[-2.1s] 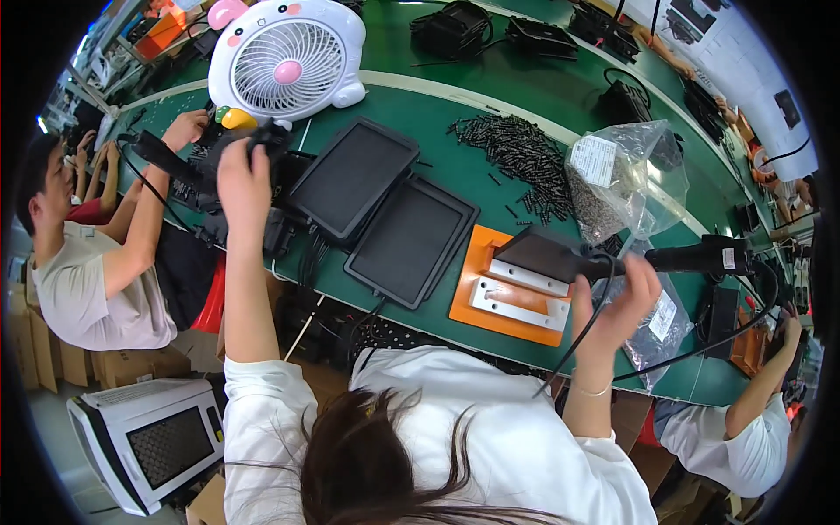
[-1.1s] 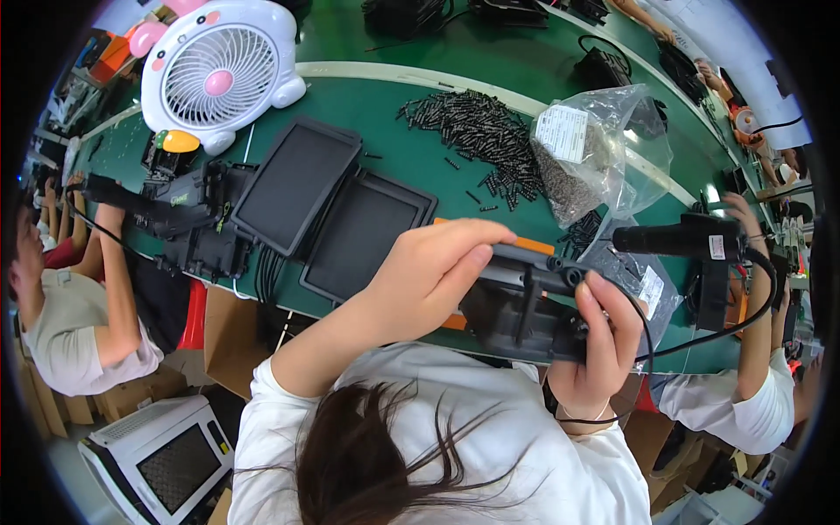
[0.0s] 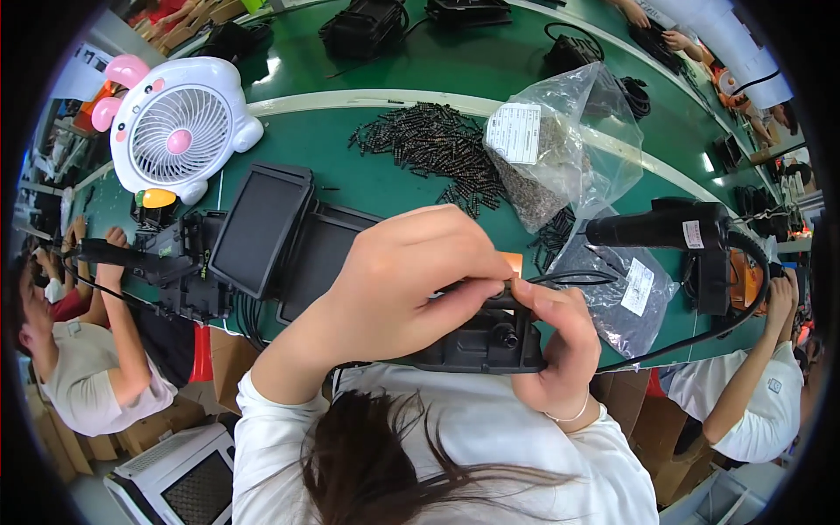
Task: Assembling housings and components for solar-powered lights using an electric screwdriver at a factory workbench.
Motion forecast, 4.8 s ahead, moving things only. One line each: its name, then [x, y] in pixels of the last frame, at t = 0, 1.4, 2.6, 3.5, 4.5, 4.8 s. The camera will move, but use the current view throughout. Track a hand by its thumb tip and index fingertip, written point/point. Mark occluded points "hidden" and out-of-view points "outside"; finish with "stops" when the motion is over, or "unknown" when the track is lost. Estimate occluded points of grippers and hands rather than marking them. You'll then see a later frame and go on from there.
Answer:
black solar panel with cable: [479, 297] [469, 285] [471, 280] [487, 284] [479, 279] [465, 268]
black plastic light housing: [475, 341] [477, 333] [484, 335] [493, 331] [485, 334] [496, 322]
black electric screwdriver: [656, 230] [676, 229] [687, 304] [625, 191] [648, 312] [706, 307]
left hand: [479, 293]/[500, 277] [489, 305]/[489, 258] [503, 296]/[486, 254] [510, 303]/[498, 263] [510, 291]/[485, 263] [492, 279]/[476, 255]
right hand: [513, 330]/[537, 302] [670, 207]/[709, 206] unknown

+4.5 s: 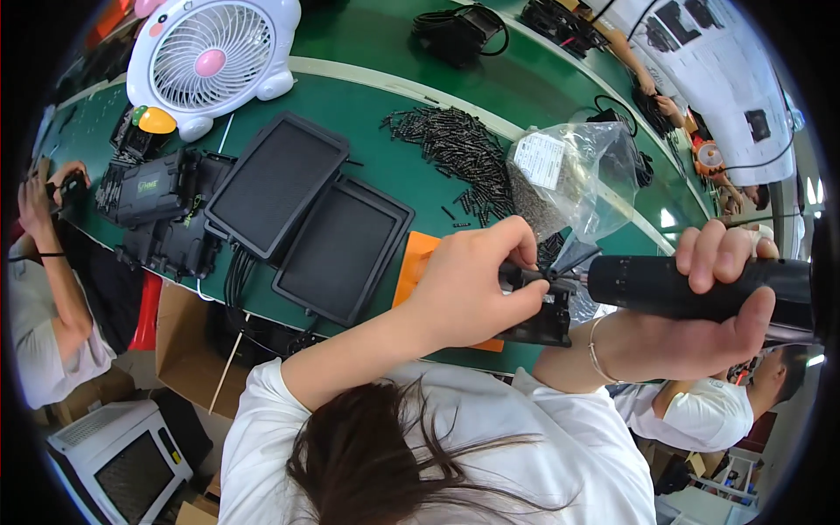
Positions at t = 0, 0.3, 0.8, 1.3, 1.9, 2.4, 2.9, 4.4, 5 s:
black solar panel with cable: [516, 276] [495, 259] [478, 254] [503, 291] [508, 362] [381, 253] [429, 248] [516, 267] [575, 323]
black plastic light housing: [535, 319] [537, 314] [517, 301] [521, 367] [525, 447] [500, 342] [472, 302] [544, 374] [498, 447]
black electric screwdriver: [696, 289] [710, 299] [674, 304] [682, 280] [682, 280] [682, 280] [672, 345] [666, 291] [666, 291]
left hand: [542, 289]/[523, 262] [523, 277]/[514, 255] [459, 310]/[467, 281] [501, 336]/[508, 315] [499, 403]/[491, 389] [461, 326]/[465, 314] [486, 321]/[482, 315] [506, 329]/[527, 320] [491, 394]/[504, 401]
right hand: [768, 309]/[760, 235] [779, 296]/[758, 267] [672, 294]/[693, 312] [505, 257]/[486, 259] [433, 303]/[416, 284] [641, 249]/[689, 270] [686, 379]/[728, 299] [703, 373]/[714, 373] [595, 228]/[568, 212]

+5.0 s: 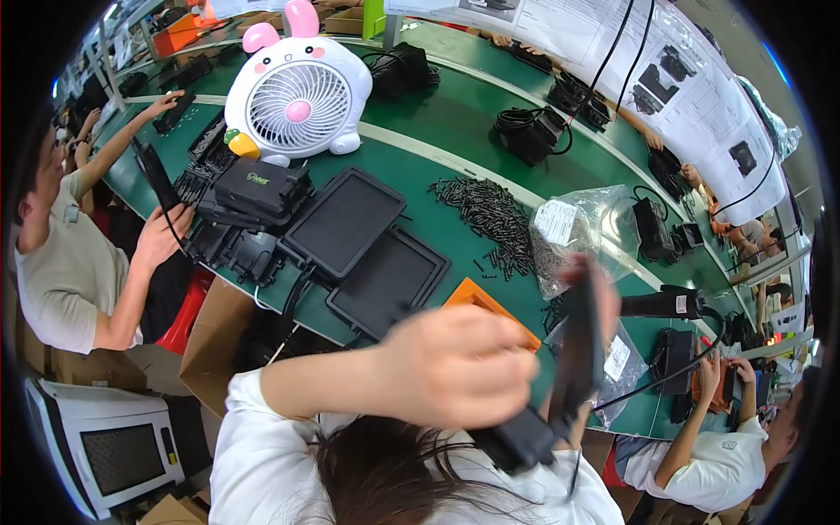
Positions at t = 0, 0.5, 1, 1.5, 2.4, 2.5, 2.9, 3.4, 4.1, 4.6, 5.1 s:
black solar panel with cable: [577, 348] [517, 214] [483, 102] stops
black solar panel with cable: [387, 282] [387, 282] [387, 282] [387, 282] [518, 292] [510, 285] [502, 269] [512, 272] [510, 290] [515, 284] [546, 299]
black plastic light housing: [505, 433] [496, 238] [520, 104] stops
black plastic light housing: [260, 185] [260, 185] [260, 185] [260, 185] [260, 182] [258, 181] [322, 275] [532, 323] [519, 323] [519, 320] [533, 324]
orange jig with white rails: [488, 312] [488, 312] [480, 324] [472, 317] [478, 321] stops
left hand: [501, 382]/[511, 384] [476, 249]/[477, 229] [486, 350]/[491, 340] [358, 354]/[348, 347] [287, 195]/[276, 181] [261, 182]/[255, 169] [278, 270]/[293, 246] [478, 262]/[492, 238] [477, 229]/[483, 228] [507, 245]/[521, 234] [543, 289]/[559, 281]
right hand: [592, 268]/[571, 259] [534, 231]/[542, 192] [500, 96]/[476, 100] [468, 331]/[476, 278] [538, 316]/[555, 279] [541, 296]/[573, 265] [521, 325]/[536, 251] [553, 329]/[575, 299] [544, 346]/[549, 303] [536, 336]/[558, 295] [534, 337]/[566, 298]

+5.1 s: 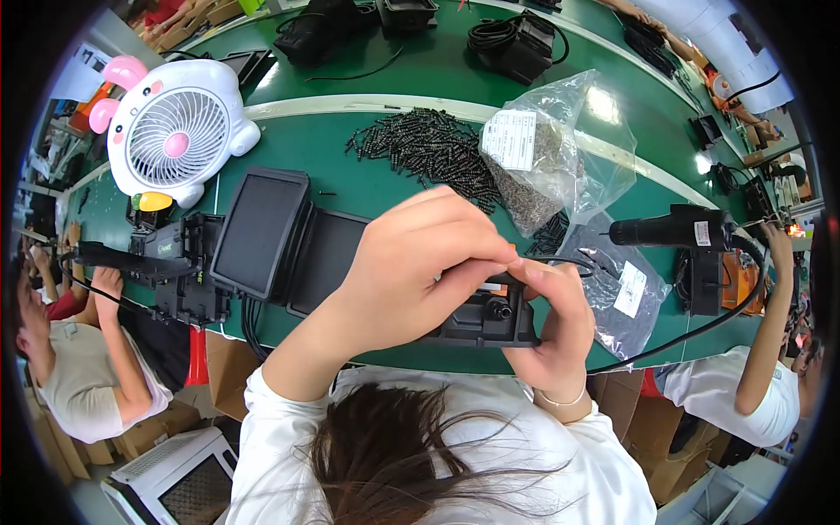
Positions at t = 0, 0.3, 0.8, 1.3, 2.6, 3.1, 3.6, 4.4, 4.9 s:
black solar panel with cable: [492, 282] [460, 262] [464, 262] [462, 258] [475, 258] [449, 253] [532, 357] [519, 359] [363, 233]
black plastic light housing: [479, 322] [479, 316] [481, 306] [483, 308] [490, 305] [472, 292] [511, 421] [435, 492] [382, 306]
black electric screwdriver: [669, 232] [669, 232] [698, 210] [645, 224] [448, 242] [736, 370] [662, 252] stops
left hand: [487, 267]/[505, 256] [471, 275]/[500, 205] [478, 268]/[495, 219] [488, 270]/[494, 208] [495, 263]/[505, 225] [357, 248]/[373, 241] [496, 383]/[507, 364] [408, 447]/[421, 455] [349, 279]/[336, 262]
right hand: [499, 317]/[528, 268] [635, 323]/[676, 283] [699, 164]/[734, 169] [812, 326]/[749, 86] [772, 277]/[707, 114] [794, 378]/[800, 296] [640, 275]/[651, 274] [566, 229]/[501, 192] [491, 386]/[435, 211]

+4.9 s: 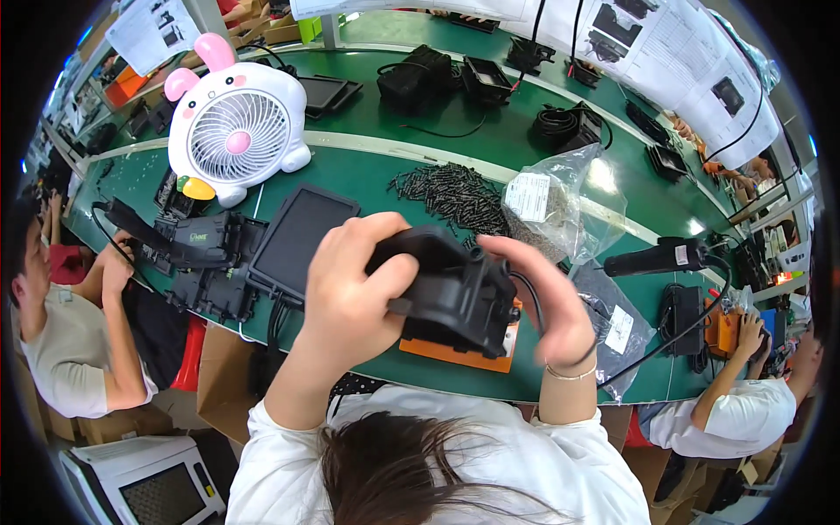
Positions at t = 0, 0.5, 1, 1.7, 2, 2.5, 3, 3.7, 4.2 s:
black solar panel with cable: [440, 243] [502, 71] [526, 80] [526, 80] [526, 80] [526, 80] hidden hidden hidden
black solar panel with cable: [299, 239] [299, 239] [298, 259] [491, 281] [482, 289] [478, 283] [481, 292] [469, 302] [472, 299]
black plastic light housing: [449, 299] [491, 90] [515, 92] [515, 92] [515, 92] [515, 92] hidden hidden hidden
black plastic light housing: [203, 239] [203, 239] [203, 239] [197, 242] [153, 293] [499, 341] [496, 349] [491, 328] [509, 326]
left hand: [404, 287]/[405, 268] [268, 307]/[258, 292] [290, 328]/[303, 338] [220, 241]/[206, 238] [99, 319]/[108, 289] [431, 271]/[437, 258] [463, 274]/[468, 278] [442, 231]/[446, 216] [501, 291]/[517, 274]
right hand: [530, 362]/[485, 239] [513, 84]/[488, 88] [392, 265]/[344, 195] [523, 296]/[540, 271] [464, 367]/[479, 329] [530, 342]/[544, 304] [515, 366]/[541, 331] [513, 342]/[518, 299] [512, 344]/[525, 297]

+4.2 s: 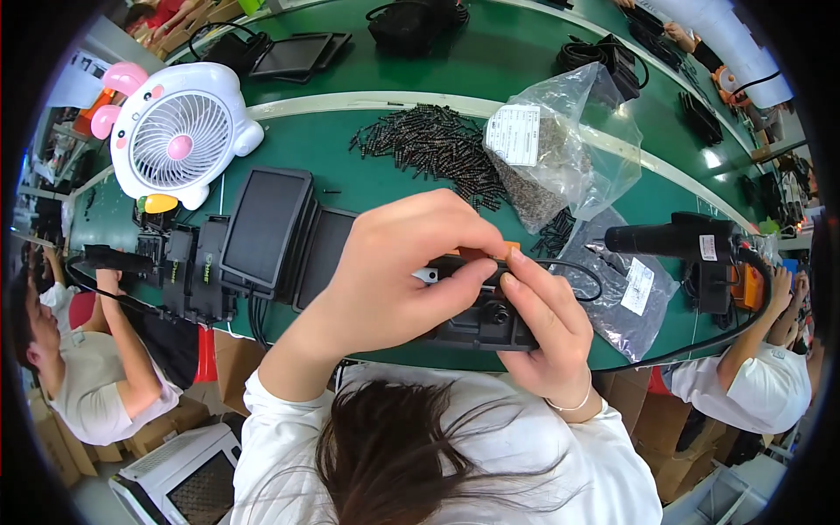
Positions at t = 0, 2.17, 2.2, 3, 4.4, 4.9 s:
black solar panel with cable: [453, 266] [477, 256] [475, 256] [507, 262] [476, 238] [559, 295]
black plastic light housing: [479, 322] [484, 310] [482, 310] [489, 310] [486, 313] [398, 367]
black electric screwdriver: [669, 240] [704, 254] [691, 252] [574, 237] [680, 287] [702, 254]
left hand: [471, 270]/[489, 250] [472, 270]/[492, 219] [472, 270]/[491, 220] [489, 275]/[494, 225] [467, 311]/[464, 287] [366, 341]/[373, 329]

